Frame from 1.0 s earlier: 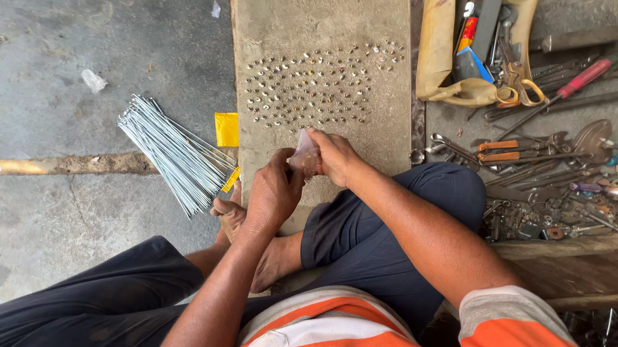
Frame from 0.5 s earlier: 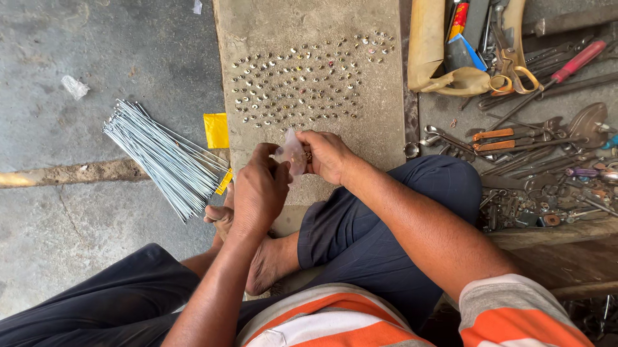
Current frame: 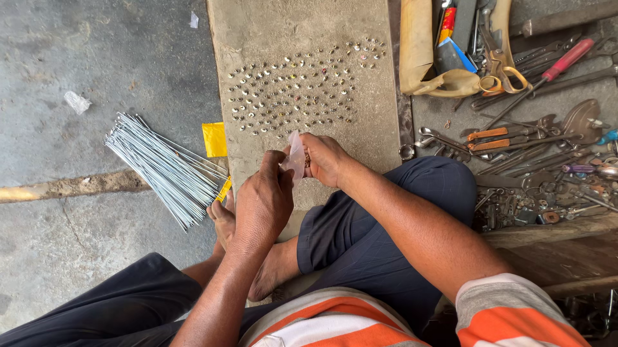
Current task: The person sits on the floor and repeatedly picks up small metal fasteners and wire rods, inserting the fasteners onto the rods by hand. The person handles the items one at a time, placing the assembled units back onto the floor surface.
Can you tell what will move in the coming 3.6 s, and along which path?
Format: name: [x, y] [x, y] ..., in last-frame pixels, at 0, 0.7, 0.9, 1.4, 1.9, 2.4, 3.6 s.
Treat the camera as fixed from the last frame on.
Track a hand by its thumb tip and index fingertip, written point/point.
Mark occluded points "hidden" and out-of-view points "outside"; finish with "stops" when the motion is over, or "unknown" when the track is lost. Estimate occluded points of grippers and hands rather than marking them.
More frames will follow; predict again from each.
small clear plastic bag: [295, 157] [282, 153] [280, 157] [288, 165] [277, 152] [163, 78] hidden
handful of small brass fasteners: [307, 159] hidden hidden hidden hidden [320, 141] hidden
left hand: [287, 174]/[280, 159] [263, 165]/[261, 170] [263, 163]/[256, 162] [269, 160]/[269, 171] [275, 169]/[276, 166] [132, 99]/[108, 102] [255, 159]/[265, 159]
right hand: [301, 140]/[288, 149] [293, 136]/[292, 139] [289, 142]/[289, 144] [291, 138]/[291, 141] [291, 142]/[294, 144] [311, 119]/[306, 129] [240, 163]/[237, 144]

